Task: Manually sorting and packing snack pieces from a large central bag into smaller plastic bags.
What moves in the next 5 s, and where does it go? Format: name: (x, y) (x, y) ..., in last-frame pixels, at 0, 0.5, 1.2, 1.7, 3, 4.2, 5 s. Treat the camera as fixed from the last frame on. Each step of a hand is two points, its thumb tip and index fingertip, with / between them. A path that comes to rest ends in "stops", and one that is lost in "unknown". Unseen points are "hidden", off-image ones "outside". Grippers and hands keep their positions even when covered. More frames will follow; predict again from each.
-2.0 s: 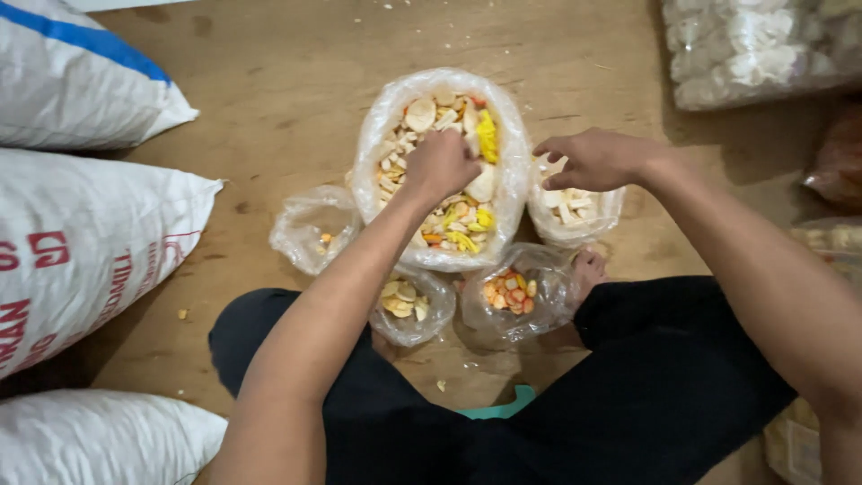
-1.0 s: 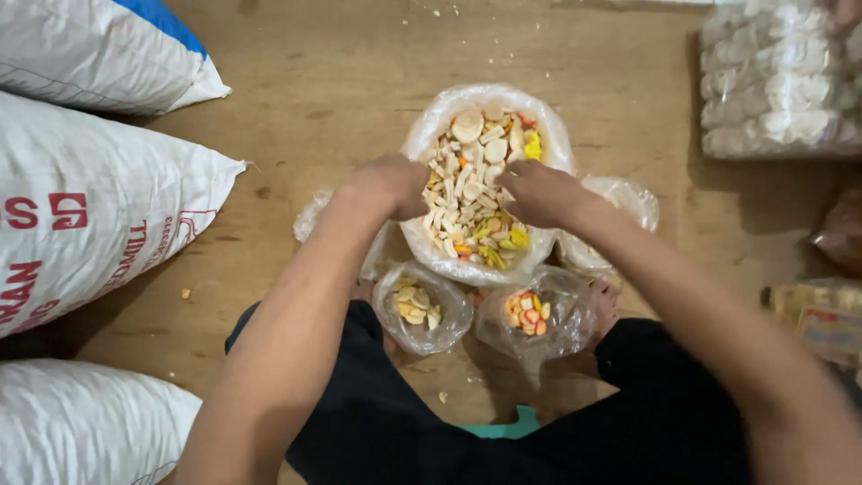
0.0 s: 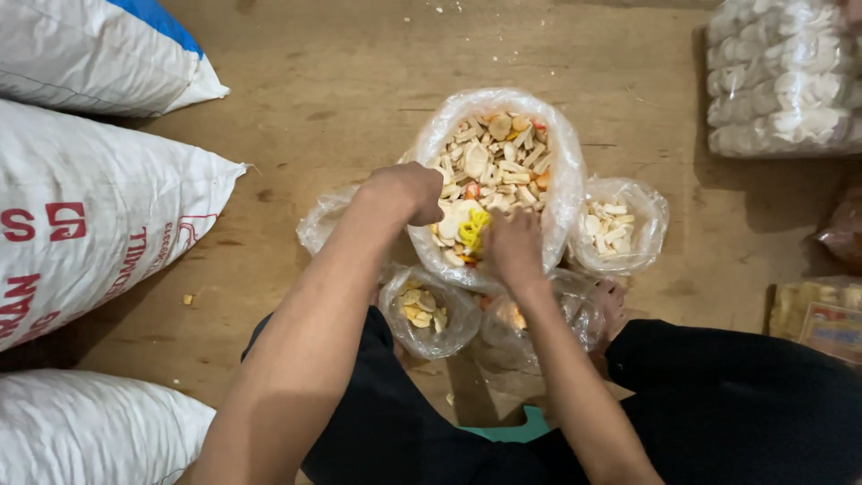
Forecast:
yellow lattice cracker: (473, 226) (474, 258) stops
large round white cracker: (457, 220) (620, 237) stops
left hand: (439, 217)/(433, 202) (446, 220)/(440, 205) (446, 214)/(445, 200) (439, 216)/(437, 202) (449, 201)/(446, 189) (442, 212)/(447, 209) (476, 229)/(469, 218)
right hand: (484, 234)/(492, 214) (504, 167)/(530, 139) (482, 177)/(470, 168) (517, 210)/(515, 200) (537, 197)/(534, 188) (669, 216)/(676, 195) (575, 238)/(569, 226)

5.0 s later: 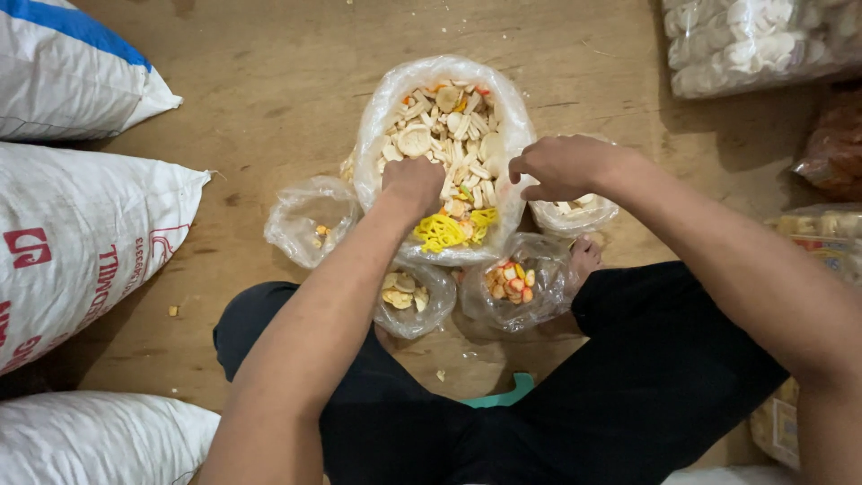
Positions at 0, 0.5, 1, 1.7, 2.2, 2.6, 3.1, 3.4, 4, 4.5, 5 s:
left hand: (435, 201)/(429, 191) (487, 169)/(487, 168) (441, 184)/(437, 181) (405, 193)/(411, 197) (488, 182)/(484, 186) (415, 198)/(417, 192) (417, 197)/(424, 202) (428, 186)/(434, 184) (432, 207)/(436, 203) (480, 254)/(479, 247) (467, 216)/(467, 209)
right hand: (527, 195)/(522, 184) (505, 171)/(509, 154) (579, 183)/(585, 175) (561, 184)/(553, 172) (496, 189)/(499, 180) (578, 184)/(569, 176) (515, 207)/(505, 199) (485, 221)/(469, 204) (476, 207)/(480, 203) (527, 246)/(526, 252) (524, 242)/(517, 237)

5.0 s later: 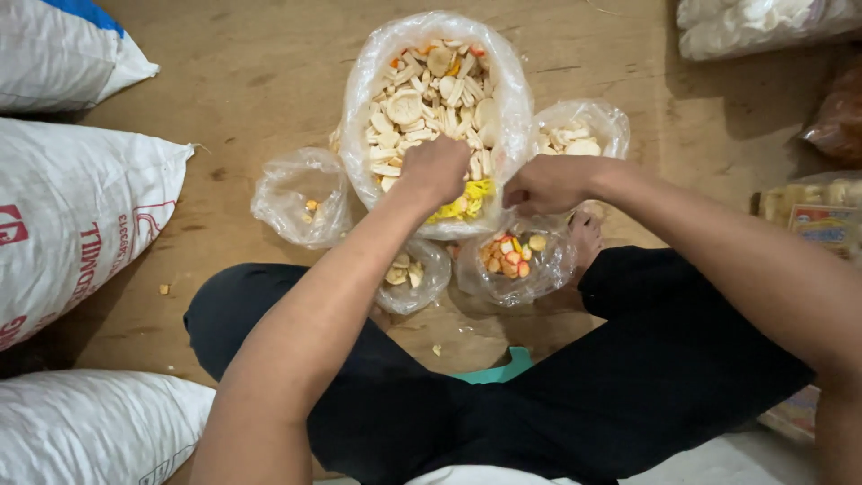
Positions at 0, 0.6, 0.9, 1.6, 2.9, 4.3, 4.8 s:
yellow lattice cracker: (451, 207) (451, 207) (427, 215) (431, 121) stops
left hand: (460, 188)/(460, 181) (425, 186)/(425, 190) (418, 193)/(420, 189) (431, 180)/(442, 183) (416, 149)/(412, 142) (428, 201)/(426, 201) (440, 185)/(441, 185)
right hand: (519, 213)/(512, 209) (477, 207)/(469, 187) (470, 212)/(465, 198) (530, 229)/(525, 224) (459, 181)/(459, 172) (522, 218)/(507, 207) (481, 194)/(473, 179)

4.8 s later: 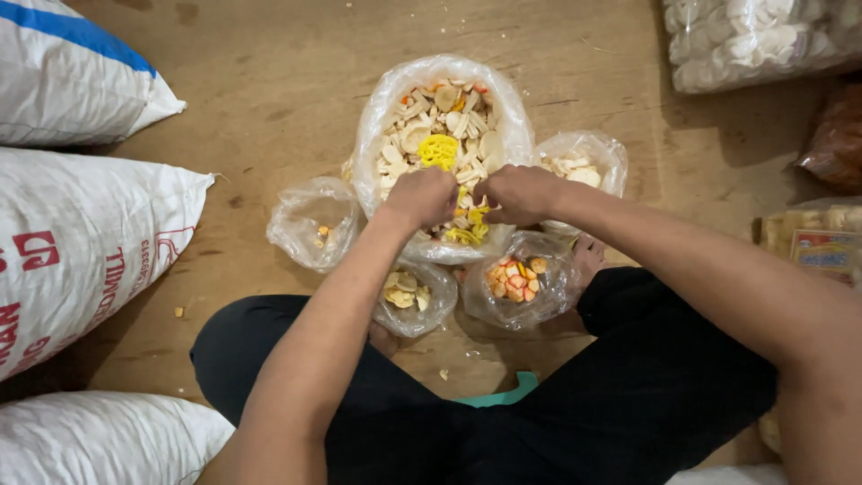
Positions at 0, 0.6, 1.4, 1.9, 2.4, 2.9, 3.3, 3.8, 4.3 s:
pale yellow-green cracker: hidden hidden hidden hidden hidden (487, 175) (492, 180) (469, 136) (469, 136)
left hand: (447, 212)/(447, 211) (456, 198)/(456, 198) (422, 209)/(427, 208) (439, 215)/(443, 216) (439, 214)/(442, 214) (432, 195)/(429, 176) (409, 210)/(401, 190) (397, 191)/(393, 181) (399, 185)/(406, 182)
right hand: (485, 220)/(477, 206) (518, 241)/(521, 237) (493, 220)/(484, 212) (488, 192)/(482, 181) (475, 198)/(469, 194) (521, 171)/(509, 162) (515, 185)/(514, 173) (478, 198)/(469, 193) (475, 176)/(470, 172)

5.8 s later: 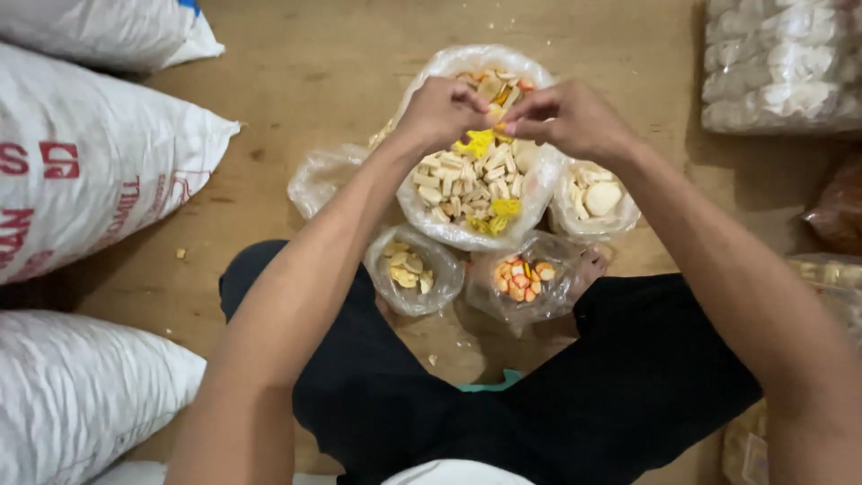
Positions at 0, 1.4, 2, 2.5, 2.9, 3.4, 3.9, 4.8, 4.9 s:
broken yellow lattice cracker: (505, 209) (505, 209) (505, 209) (505, 209) (500, 201) (449, 176) (449, 176) hidden hidden
small orange-rimmed cracker: hidden hidden hidden hidden hidden hidden hidden (475, 177) (486, 162)
left hand: (492, 120)/(488, 117) (473, 191)/(472, 185) (432, 209)/(435, 200) (424, 205)/(429, 200) (423, 207)/(428, 200) (423, 161)/(426, 146) (427, 138)/(424, 128) (433, 159)/(433, 135) (448, 166)/(450, 137)
right hand: (503, 132)/(502, 131) (506, 208)/(491, 189) (519, 220)/(508, 206) (502, 212)/(498, 210) (493, 193)/(489, 190) (492, 116)/(486, 89) (455, 74)/(479, 82) (466, 189)/(464, 174) (471, 173)/(472, 161)

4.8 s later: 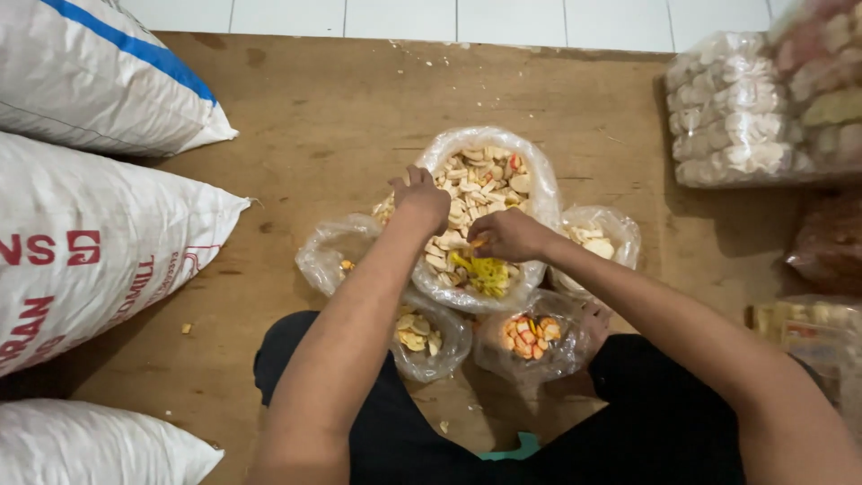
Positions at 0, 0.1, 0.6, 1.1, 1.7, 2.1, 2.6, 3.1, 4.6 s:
small orange-rimmed cracker: (477, 244) (487, 232) (516, 198) (511, 214) (537, 253) hidden hidden hidden hidden
left hand: (437, 228)/(435, 206) (451, 234)/(451, 207) (494, 234)/(495, 213) (458, 232)/(463, 223) (460, 259)/(461, 256) (458, 262)/(459, 254) (512, 248)/(508, 247) (474, 236)/(469, 228) (438, 254)/(438, 243)
right hand: (469, 256)/(466, 242) (474, 242)/(474, 231) (499, 199)/(496, 202) (502, 221)/(496, 220) (546, 260)/(534, 261) (549, 294)/(533, 286) (527, 262)/(520, 237) (557, 294)/(542, 284) (525, 242)/(524, 240)

